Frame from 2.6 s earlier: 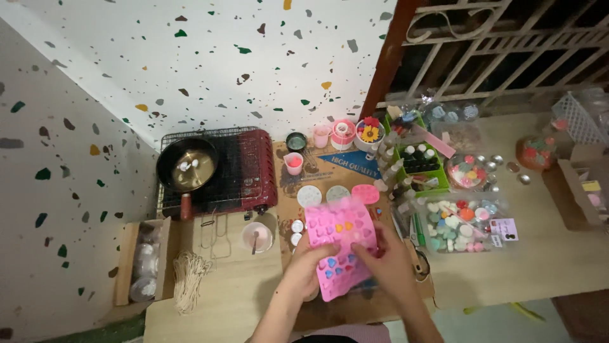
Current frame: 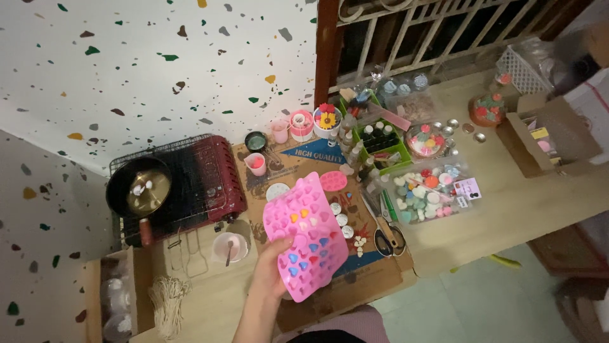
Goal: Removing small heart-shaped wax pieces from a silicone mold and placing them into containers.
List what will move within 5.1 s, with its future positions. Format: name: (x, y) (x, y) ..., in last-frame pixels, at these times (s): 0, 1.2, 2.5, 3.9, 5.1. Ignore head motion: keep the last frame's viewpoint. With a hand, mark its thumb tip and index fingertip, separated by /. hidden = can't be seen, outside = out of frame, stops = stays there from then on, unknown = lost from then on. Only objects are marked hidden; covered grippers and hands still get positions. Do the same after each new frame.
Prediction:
pink silicone heart mold: (304, 236) (312, 238) (323, 241) (326, 245) (320, 247)
white wax heart: hidden hidden hidden (328, 253) (360, 193)
yellow wax heart: (294, 217) (312, 231) hidden hidden hidden
yellow wax heart: (304, 212) (323, 227) hidden hidden hidden
left hand: (293, 244)/(295, 234) (311, 250)/(306, 231) (317, 253)/(310, 221) (321, 248)/(305, 215) (304, 244)/(290, 213)

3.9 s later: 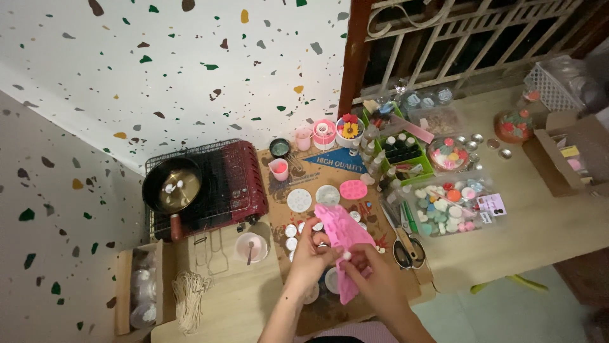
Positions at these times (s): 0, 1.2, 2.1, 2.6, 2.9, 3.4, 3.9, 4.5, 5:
pink silicone heart mold: (344, 248) (339, 249) (330, 256) (346, 255) (342, 255) (324, 238) (315, 233) (296, 232) (298, 227)
white wax heart: (346, 255) (382, 197) hidden hidden hidden hidden hidden hidden hidden
white wax heart: hidden hidden hidden hidden hidden (332, 242) (336, 238) (345, 219) hidden
yellow wax heart: hidden hidden hidden (345, 231) (336, 239) (325, 234) (318, 226) (291, 226) hidden
yellow wax heart: hidden hidden hidden (355, 229) (348, 236) (336, 230) (326, 219) (299, 221) (310, 224)
left hand: (340, 251)/(324, 217) (323, 245)/(310, 214) (314, 251)/(303, 222) (323, 255)/(326, 220) (330, 257)/(329, 235) (322, 245)/(322, 225) (311, 238)/(315, 222) (299, 239)/(297, 218) (311, 241)/(304, 224)
right hand: (344, 266)/(349, 252) (395, 201)/(379, 199) (398, 266)/(408, 260) (378, 256)/(368, 245) (355, 258)/(360, 243) (334, 254)/(334, 234) (330, 249)/(331, 228) (359, 216)/(332, 214) (331, 222)/(329, 245)

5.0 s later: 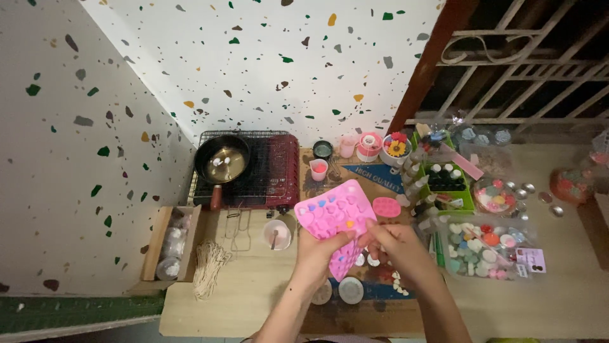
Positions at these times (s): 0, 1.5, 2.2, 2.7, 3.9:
pink silicone heart mold: (337, 222) (315, 227) (313, 227) (315, 229) (328, 238)
white wax heart: hidden (364, 237) (369, 243) (378, 248) hidden
white wax heart: hidden (371, 242) (377, 251) (382, 257) hidden
yellow wax heart: hidden (311, 216) (308, 215) (308, 217) (322, 229)
yellow wax heart: (349, 223) (318, 210) (316, 210) (315, 212) (329, 224)
left hand: (347, 238)/(344, 221) (318, 223)/(315, 209) (314, 223)/(312, 209) (314, 226)/(311, 214) (333, 231)/(319, 226)
right hand: (371, 225)/(362, 247) (389, 229)/(350, 218) (380, 245)/(361, 219) (390, 243)/(368, 230) (418, 300)/(415, 299)

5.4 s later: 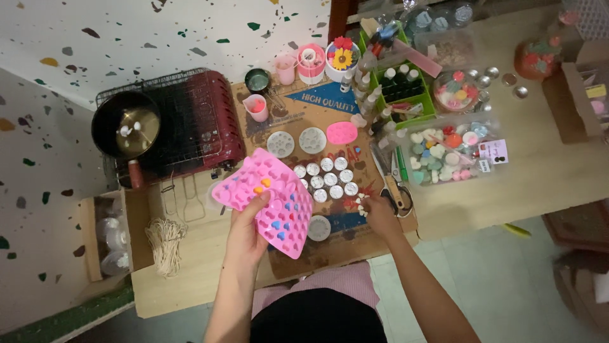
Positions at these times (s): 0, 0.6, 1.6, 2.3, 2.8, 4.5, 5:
pink silicone heart mold: (269, 198) (268, 198) (275, 198) (284, 206) (281, 198) (282, 204) (277, 208)
yellow wax heart: (258, 190) (259, 189) (264, 188) (280, 194) (284, 196) (304, 226) (303, 228)
yellow wax heart: (265, 182) (267, 182) (272, 182) (291, 188) (293, 190) (289, 189) (285, 197)
left hand: (266, 196)/(257, 188) (267, 195)/(258, 187) (271, 195)/(264, 186) (258, 204)/(271, 184) (276, 203)/(278, 189) (266, 201)/(272, 184) (267, 218)/(270, 189)
right hand: (370, 212)/(362, 204) (366, 224)/(372, 209) (369, 227)/(375, 218) (389, 223)/(380, 215) (341, 209)/(332, 215) (317, 240)/(307, 240) unknown

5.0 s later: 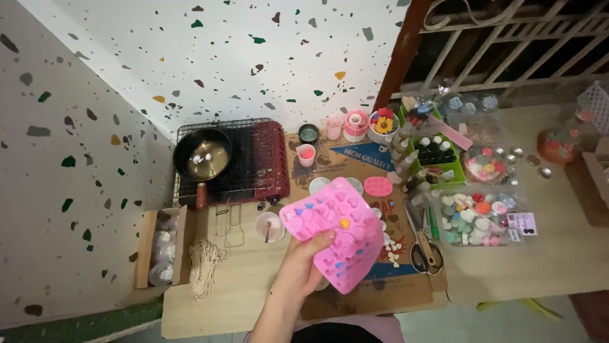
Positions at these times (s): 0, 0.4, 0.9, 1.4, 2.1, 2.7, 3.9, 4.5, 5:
pink silicone heart mold: (337, 232) (336, 233) (330, 221) (336, 223) (337, 232) (301, 255) (317, 258) (336, 251) (349, 241)
yellow wax heart: (356, 253) (355, 254) (354, 255) (368, 254) hidden hidden hidden hidden (399, 226)
yellow wax heart: (344, 223) (346, 224) (349, 228) (352, 238) (357, 249) hidden hidden hidden (402, 227)
left hand: (329, 238)/(331, 216) (330, 240)/(330, 215) (335, 239)/(329, 219) (338, 242)/(337, 233) (334, 237)/(337, 228) (301, 248)/(298, 241) (316, 250)/(314, 243) (316, 239)/(324, 231) (340, 241)/(344, 227)

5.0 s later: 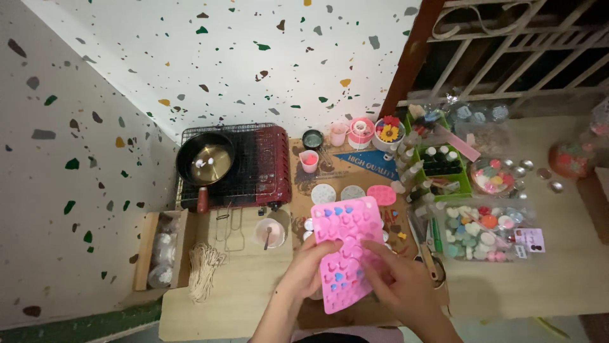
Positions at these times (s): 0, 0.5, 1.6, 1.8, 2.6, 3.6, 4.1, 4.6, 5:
pink silicone heart mold: (346, 250) (355, 250) (359, 258) (357, 263) (350, 258) (350, 244) (353, 248) (356, 258) (358, 242)
left hand: (337, 249)/(343, 235) (340, 255)/(345, 238) (348, 266)/(355, 233) (348, 270)/(356, 231) (340, 263)/(348, 229) (340, 249)/(341, 220) (338, 252)/(342, 214) (343, 252)/(349, 211) (351, 249)/(349, 230)
right hand: (368, 272)/(365, 248) (361, 263)/(371, 244) (356, 264)/(353, 239) (356, 270)/(346, 245) (365, 252)/(365, 231) (373, 276)/(365, 253) (386, 252)/(382, 245) (371, 257)/(379, 257) (375, 239)/(377, 246)

